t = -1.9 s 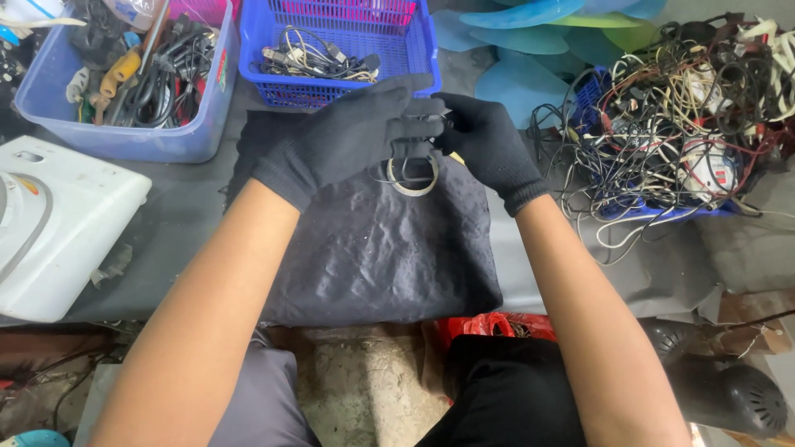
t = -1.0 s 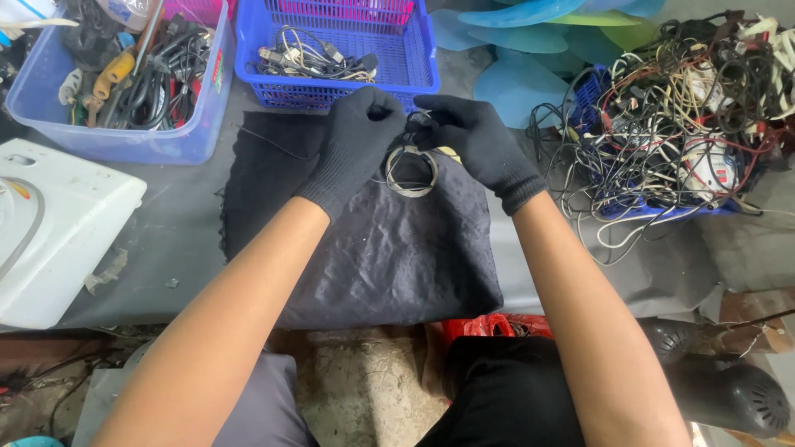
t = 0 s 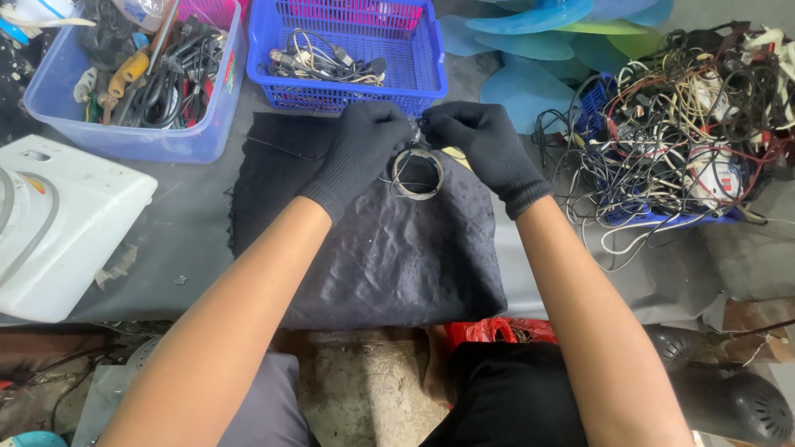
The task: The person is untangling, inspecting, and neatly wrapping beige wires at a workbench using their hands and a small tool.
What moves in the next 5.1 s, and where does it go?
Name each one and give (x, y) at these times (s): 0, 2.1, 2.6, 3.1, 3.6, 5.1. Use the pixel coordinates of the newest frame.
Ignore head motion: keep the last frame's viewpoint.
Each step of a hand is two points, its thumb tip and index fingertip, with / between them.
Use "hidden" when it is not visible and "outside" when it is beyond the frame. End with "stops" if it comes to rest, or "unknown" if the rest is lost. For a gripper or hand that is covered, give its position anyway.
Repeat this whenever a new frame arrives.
small piece of clear tape: (417, 127) hidden (395, 121) (387, 123) (391, 135) hidden
left hand: (404, 127)/(412, 130) (161, 341)/(157, 351) (392, 141)/(392, 132) (386, 144)/(387, 137) (390, 150)/(392, 141) (380, 112)/(379, 111)
right hand: (429, 122)/(420, 117) (415, 133)/(405, 124) (415, 132)/(408, 110) (397, 129)/(396, 114) (396, 131)/(392, 127) (381, 125)/(385, 111)

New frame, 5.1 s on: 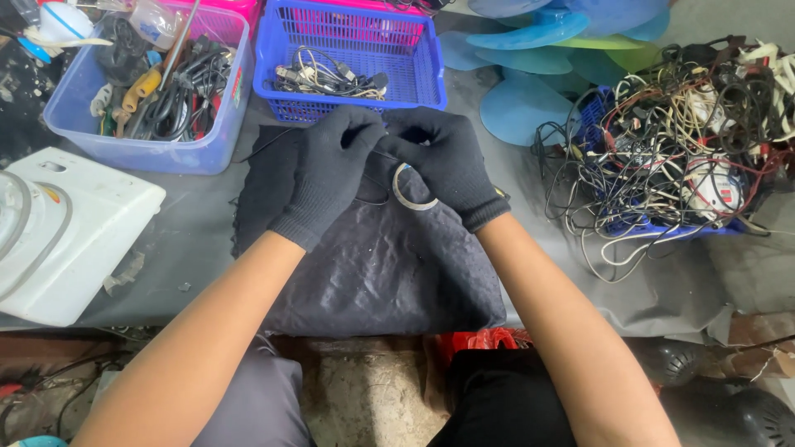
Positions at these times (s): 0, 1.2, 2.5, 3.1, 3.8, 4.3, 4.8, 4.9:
small piece of clear tape: hidden (389, 133) (389, 128) (376, 123) (386, 124) (384, 125) stops
left hand: (380, 125)/(379, 124) (384, 137)/(383, 133) (389, 134)/(388, 111) (380, 129)/(375, 117) stops
right hand: (381, 138)/(384, 124) (393, 117)/(397, 110) (395, 117)/(399, 123) (379, 123)/(380, 124) (389, 126)/(393, 128) (391, 117)/(388, 119) (388, 124)/(386, 120) (378, 124)/(380, 126)

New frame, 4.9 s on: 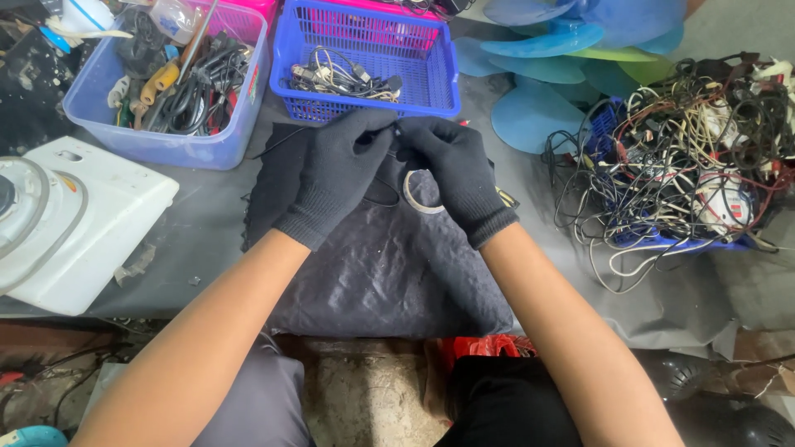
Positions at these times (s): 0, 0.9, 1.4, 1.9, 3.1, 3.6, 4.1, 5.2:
left hand: (392, 129)/(395, 121) (400, 138)/(395, 121) (392, 143)/(389, 131) (389, 139)/(390, 126) (156, 318)/(149, 318) unknown
right hand: (394, 126)/(395, 128) (401, 118)/(402, 122) (399, 109)/(396, 123) (389, 130)/(399, 121) (432, 106)/(432, 113) (446, 99)/(446, 107) (447, 101)/(447, 107) (440, 118)/(453, 97)

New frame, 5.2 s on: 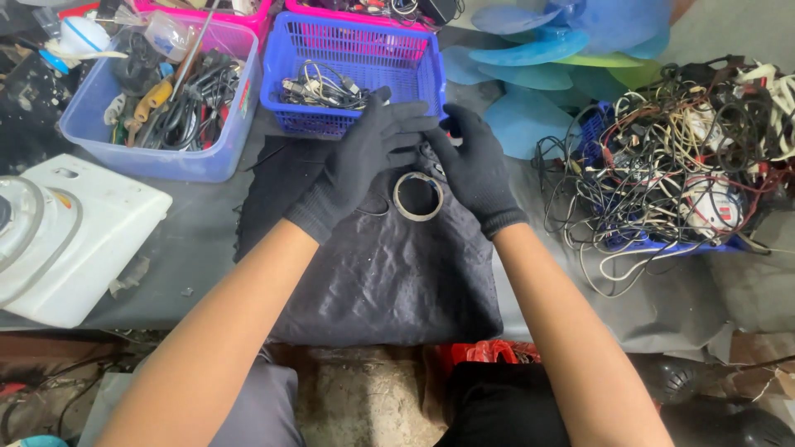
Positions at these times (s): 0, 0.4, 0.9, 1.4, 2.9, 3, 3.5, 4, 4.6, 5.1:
thin black cable with red plug: (378, 209) (427, 150) (397, 139) (406, 138) (387, 136) (388, 136) (389, 135) (390, 140) (393, 130) (392, 133)
left hand: (377, 101)/(429, 106) (422, 165)/(432, 145) (377, 97)/(380, 94) (362, 137)/(375, 78) (403, 112)/(406, 112) (406, 110)/(410, 110) (416, 115)/(419, 108) (401, 111)/(402, 108) (396, 122)/(389, 110) (396, 126)/(395, 132)
right hand: (424, 129)/(438, 108) (425, 154)/(425, 154) (446, 146)/(449, 144) (472, 101)/(460, 97) (384, 173)/(389, 155) (380, 173)/(381, 156) (392, 135)/(384, 150) (397, 142)/(400, 143) (389, 131)/(393, 134) (399, 131)/(396, 126)

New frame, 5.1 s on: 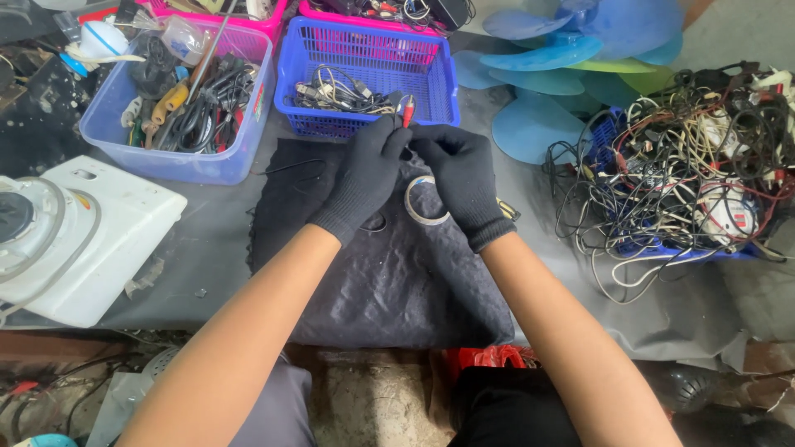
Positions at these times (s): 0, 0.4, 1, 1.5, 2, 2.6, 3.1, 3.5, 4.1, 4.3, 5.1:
thin black cable with red plug: (407, 137) (425, 130) (423, 131) (427, 128) (437, 133) (435, 133) (435, 133) (432, 135) (443, 131) (448, 139) (419, 133)
left hand: (410, 130)/(409, 136) (421, 155)/(423, 162) (423, 147)/(425, 147) (430, 140)/(425, 155) (435, 148)/(440, 157) (425, 150)/(424, 167) (440, 153)/(439, 152) (436, 168)/(434, 166) (433, 157)/(432, 150) (426, 138)/(409, 148) (418, 138)/(418, 128)
right hand: (413, 135)/(411, 130) (416, 116)/(405, 126) (446, 105)/(419, 117) (424, 113)/(398, 131) (438, 107)/(417, 130) (438, 108)/(419, 132) (433, 107)/(421, 119) (419, 114)/(411, 122) (439, 105)/(417, 129) (478, 91)/(453, 109) (423, 117)/(414, 121)

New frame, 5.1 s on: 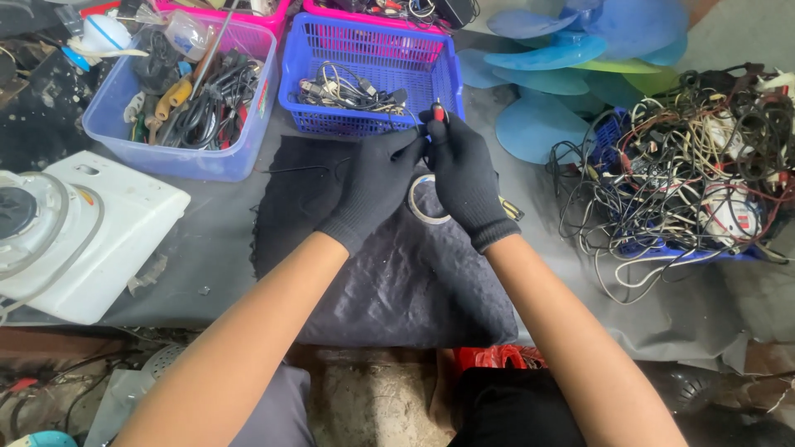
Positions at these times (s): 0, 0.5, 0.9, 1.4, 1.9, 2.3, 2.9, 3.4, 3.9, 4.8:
thin black cable with red plug: (426, 133) (415, 127) (408, 123) (406, 125) (412, 123) (404, 122) (407, 127) (416, 126) (414, 141) (414, 128)
left hand: (425, 137)/(425, 127) (419, 139)/(429, 148) (416, 124)/(417, 142) (413, 123)/(408, 144) (411, 119)/(419, 136) (421, 112)/(424, 121) (425, 113)/(432, 117) (410, 123)/(414, 131) (410, 134)/(419, 121) (408, 117)/(404, 126)
right hand: (431, 116)/(422, 121) (421, 138)/(424, 106) (421, 157)/(429, 106) (412, 171)/(417, 132) (408, 149)/(421, 119) (399, 155)/(399, 137) (406, 146)/(404, 150) (425, 129)/(426, 136) (442, 146)/(424, 141) (425, 119)/(425, 126)

